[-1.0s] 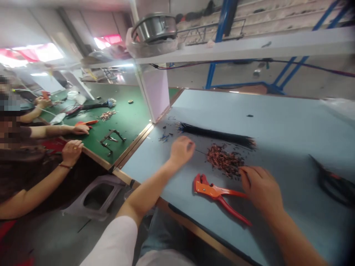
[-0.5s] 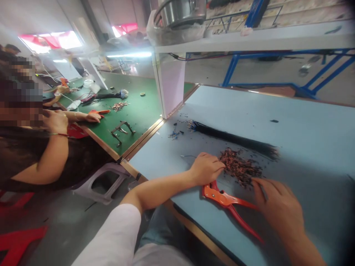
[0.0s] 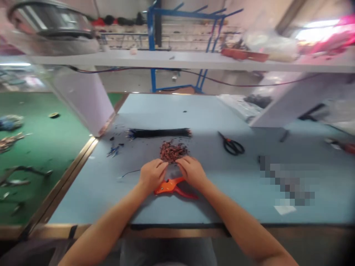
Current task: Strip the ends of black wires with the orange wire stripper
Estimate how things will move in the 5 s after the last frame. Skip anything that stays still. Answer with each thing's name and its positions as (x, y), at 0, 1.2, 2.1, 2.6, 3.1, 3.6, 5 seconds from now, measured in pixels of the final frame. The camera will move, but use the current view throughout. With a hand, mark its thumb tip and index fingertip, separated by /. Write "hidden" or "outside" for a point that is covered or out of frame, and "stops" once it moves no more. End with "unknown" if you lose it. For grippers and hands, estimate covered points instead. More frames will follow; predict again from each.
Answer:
single black wire: (149, 170) (149, 170) (152, 160) (158, 157) (160, 152) (160, 153) (157, 160)
left hand: (166, 167)/(167, 166) (167, 167)/(169, 167) (160, 161)/(160, 161) (155, 157)/(156, 158) (144, 153)/(145, 153) (143, 155)/(144, 155) (136, 154)/(137, 154)
right hand: (178, 164)/(175, 162) (177, 166)/(175, 167) (184, 159)/(182, 161) (188, 156)/(186, 157) (195, 152)/(193, 153) (196, 152)/(194, 152) (187, 158)/(187, 157)

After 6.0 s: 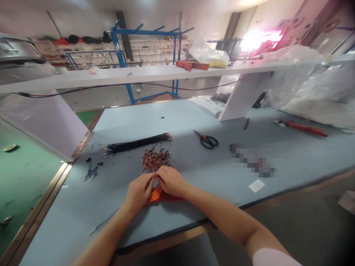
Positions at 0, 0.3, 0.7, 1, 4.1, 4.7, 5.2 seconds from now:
single black wire: (123, 206) (123, 200) (124, 189) (127, 188) (116, 182) (114, 184) (113, 184)
left hand: (153, 179)/(157, 176) (154, 180)/(155, 181) (154, 180)/(154, 183) (153, 179)/(154, 181) (136, 169)/(135, 170) (136, 169)/(137, 170) (132, 167)/(134, 167)

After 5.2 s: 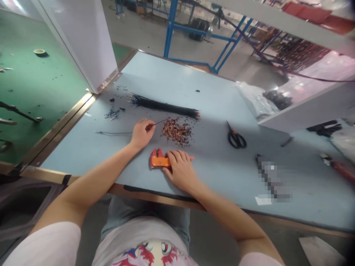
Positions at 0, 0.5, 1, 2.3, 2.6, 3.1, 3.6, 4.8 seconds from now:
orange wire stripper: (166, 161) (196, 140) (190, 147) (188, 147) (183, 150) stops
single black wire: (132, 132) (131, 130) (142, 134) (135, 139) (131, 134) stops
left hand: (154, 126)/(155, 126) (156, 126)/(157, 124) (168, 142)/(171, 143) (168, 144)/(168, 146) (163, 134)/(164, 135) (164, 138)/(165, 139) stops
right hand: (165, 165)/(168, 152) (188, 149)/(188, 142) (185, 152)/(183, 145) (182, 152)/(181, 147) (180, 158)/(177, 154) (180, 159)/(176, 154) stops

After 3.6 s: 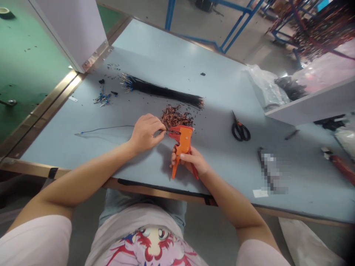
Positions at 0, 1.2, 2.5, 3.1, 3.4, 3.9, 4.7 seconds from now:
single black wire: (126, 126) (126, 126) (126, 134) (126, 133) (128, 134) (133, 132) (134, 135)
left hand: (164, 130)/(164, 132) (165, 131)/(164, 133) (165, 134)/(165, 136) (165, 134)/(165, 136) (166, 135)/(167, 137) (165, 137)/(167, 137) (165, 138)/(167, 138)

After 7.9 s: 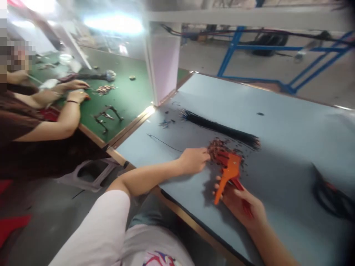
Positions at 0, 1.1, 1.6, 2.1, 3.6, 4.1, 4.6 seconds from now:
orange wire stripper: (230, 174) (226, 175) (226, 174) (225, 174) (289, 178) (284, 180) (284, 180)
left hand: (204, 161)/(205, 162) (206, 171)/(207, 176) (205, 171)/(207, 178) (207, 170)/(211, 170) (207, 172)/(205, 173) stops
right hand: (232, 189)/(225, 175) (230, 187)/(222, 174) (230, 187)/(221, 176) (230, 187)/(220, 177) (278, 182)/(298, 178) (240, 171)/(255, 163) unknown

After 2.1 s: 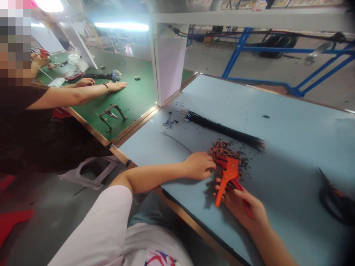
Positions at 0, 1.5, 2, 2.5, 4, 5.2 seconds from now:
orange wire stripper: (229, 176) (296, 183) (291, 185) stops
single black wire: (189, 151) (188, 148) (189, 151) (188, 151) (189, 150) (202, 151)
left hand: (211, 171)/(214, 171) (211, 173)/(208, 174) (211, 172)/(209, 173) (211, 173)/(210, 172) (215, 168)/(213, 168) (211, 157)/(211, 158)
right hand: (233, 189)/(224, 179) (284, 187)/(305, 184) (244, 174)/(260, 166) unknown

